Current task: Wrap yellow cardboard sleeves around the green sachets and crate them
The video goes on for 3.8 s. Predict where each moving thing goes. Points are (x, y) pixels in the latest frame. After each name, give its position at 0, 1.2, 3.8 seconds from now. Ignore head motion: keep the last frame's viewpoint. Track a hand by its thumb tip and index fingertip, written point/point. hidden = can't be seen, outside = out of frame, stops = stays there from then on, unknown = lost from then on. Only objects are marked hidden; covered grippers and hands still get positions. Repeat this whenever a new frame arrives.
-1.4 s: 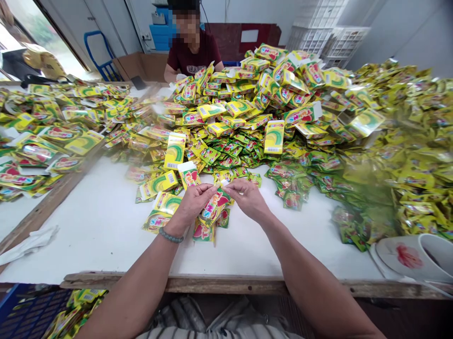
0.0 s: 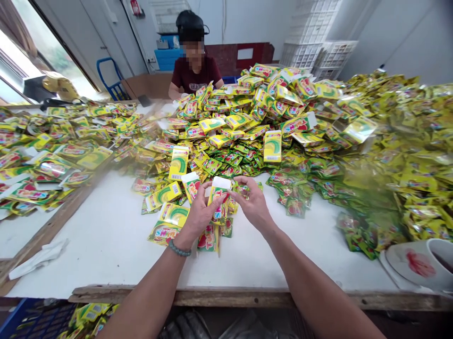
yellow cardboard sleeve box: (219, 201) (219, 208) (219, 211)
left hand: (225, 196)/(216, 185) (213, 192)/(211, 188) (223, 197)/(223, 194)
right hand: (228, 193)/(230, 182) (224, 197)/(223, 192) unknown

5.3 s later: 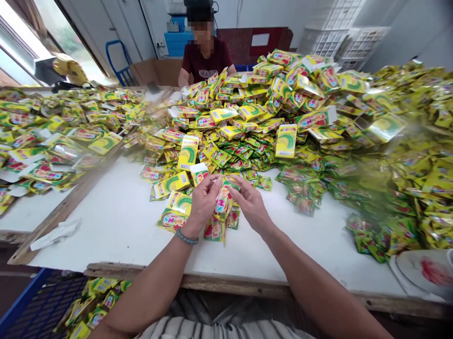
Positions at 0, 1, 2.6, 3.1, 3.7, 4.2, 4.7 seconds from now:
yellow cardboard sleeve box: (222, 201) (199, 226) (207, 225) hidden hidden hidden hidden
small green sachet: (233, 218) (233, 218) (233, 218) (233, 218) (233, 218) (227, 202) (220, 190)
small yellow-green sachets: hidden hidden hidden (232, 200) (237, 200) (246, 192) (237, 192)
left hand: (222, 181)/(224, 178) (201, 206)/(207, 211) (207, 216)/(207, 209) unknown
right hand: (228, 190)/(224, 178) (190, 266)/(209, 188) (202, 247)/(200, 196) (232, 198)/(226, 189) (235, 203)/(237, 196) (244, 189)/(247, 188) unknown

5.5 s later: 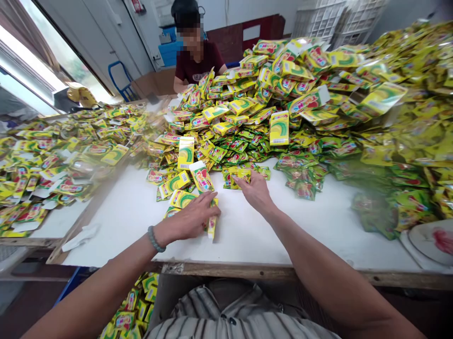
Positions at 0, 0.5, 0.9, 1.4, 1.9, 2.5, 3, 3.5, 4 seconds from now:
yellow cardboard sleeve box: (212, 218) (219, 196) (220, 202) (221, 204) (218, 206) (218, 204) (217, 202) (215, 203) (214, 193)
small yellow-green sachets: (241, 176) (251, 167) (235, 186) (232, 187) (225, 189) (225, 188) (223, 187) (216, 190) hidden
left hand: (199, 221)/(217, 217) (224, 191)/(218, 191) (227, 196)/(222, 196) (227, 197)/(223, 194) (230, 202)/(226, 195) (227, 197)/(226, 189) (226, 195)/(225, 187) (222, 192)/(219, 186) (217, 184)/(207, 177)
right hand: (233, 176)/(236, 175) (244, 166)/(245, 167) (233, 187)/(234, 187) (231, 190)/(233, 191) (230, 190)/(235, 188) (227, 184)/(231, 185) (224, 179)/(235, 184) (221, 190)/(221, 191) (218, 188)/(220, 180)

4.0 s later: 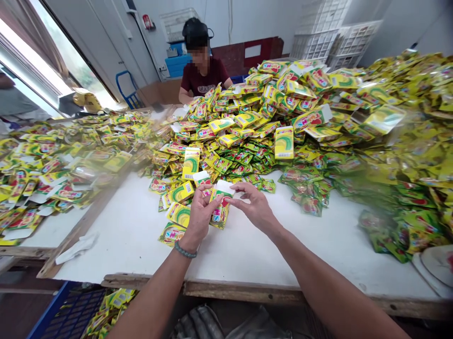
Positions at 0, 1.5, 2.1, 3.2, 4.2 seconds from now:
yellow cardboard sleeve box: (221, 206) (221, 215) (216, 215) (215, 213) (212, 218)
left hand: (225, 197)/(213, 188) (222, 198)/(214, 195) (219, 196)/(211, 193) (218, 198)/(211, 194) (219, 203)/(212, 198)
right hand: (225, 201)/(227, 192) (225, 201)/(224, 200) (224, 204)/(218, 195) (232, 205)/(230, 205) (230, 218)/(229, 216)

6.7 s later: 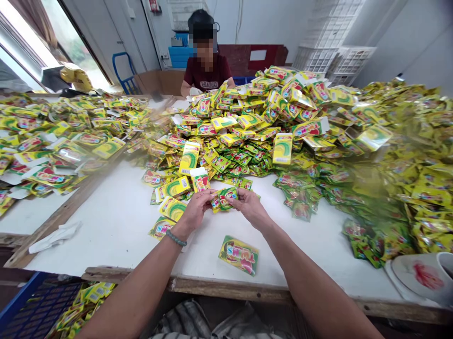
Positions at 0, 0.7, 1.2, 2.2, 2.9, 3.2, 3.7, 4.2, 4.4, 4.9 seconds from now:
yellow cardboard sleeve box: (200, 180) (202, 183) (219, 196) (221, 207) (223, 206) (221, 200) (219, 205) stops
small yellow-green sachets: (224, 199) (235, 194) (250, 186) (234, 189) hidden hidden hidden hidden hidden hidden
left hand: (220, 197)/(221, 197) (208, 191)/(192, 181) (214, 191)/(212, 189) (228, 200)/(226, 193) (225, 196)/(222, 188) (220, 191)/(216, 180) (223, 194)/(218, 188) (222, 196)/(211, 186) (223, 197)/(215, 188) (220, 195)/(217, 189)
right hand: (225, 198)/(232, 201) (232, 195)/(237, 200) (246, 182)/(247, 185) (233, 193)/(233, 190) (221, 199)/(223, 203) (230, 191)/(230, 186) (225, 196)/(228, 196) (227, 195)/(226, 196) (224, 196)/(226, 200) (229, 195)/(222, 197)

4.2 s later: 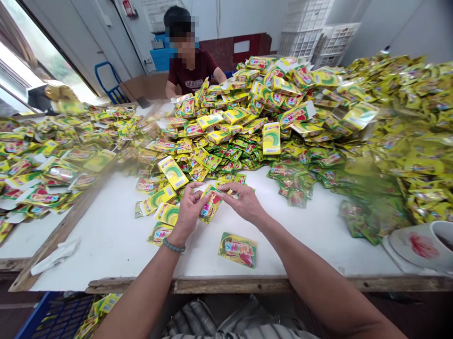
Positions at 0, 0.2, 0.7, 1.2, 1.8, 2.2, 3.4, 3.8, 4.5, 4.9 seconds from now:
yellow cardboard sleeve box: (210, 204) (211, 207) (210, 205) (205, 209) (236, 245) stops
yellow cardboard sleeve box: (168, 214) (168, 214) (168, 214) (168, 214) (168, 214) (168, 214) (179, 216) (202, 202) hidden hidden
yellow cardboard sleeve box: (160, 234) (160, 234) (160, 234) (160, 234) (160, 234) (160, 234) (170, 239) (194, 210) (212, 201) (220, 209)
small yellow-green sachets: hidden hidden hidden hidden (243, 191) (235, 184) (223, 192) (232, 184) (239, 175) (229, 190)
left hand: (213, 194)/(203, 185) (215, 195)/(206, 187) (211, 193)/(209, 187) (211, 193)/(205, 185) (222, 200)/(222, 193) (216, 191)/(222, 184) (180, 207)/(165, 204) (221, 209)/(212, 191) (215, 194)/(213, 192) (223, 200)/(223, 196)
right hand: (218, 192)/(217, 194) (215, 194)/(218, 197) (220, 193)/(214, 195) (210, 198)/(205, 189) (241, 189)/(247, 186) (237, 189)/(240, 189) (220, 190)/(228, 189) (230, 180)/(236, 181) (237, 175)/(242, 174) (226, 190)/(225, 186)

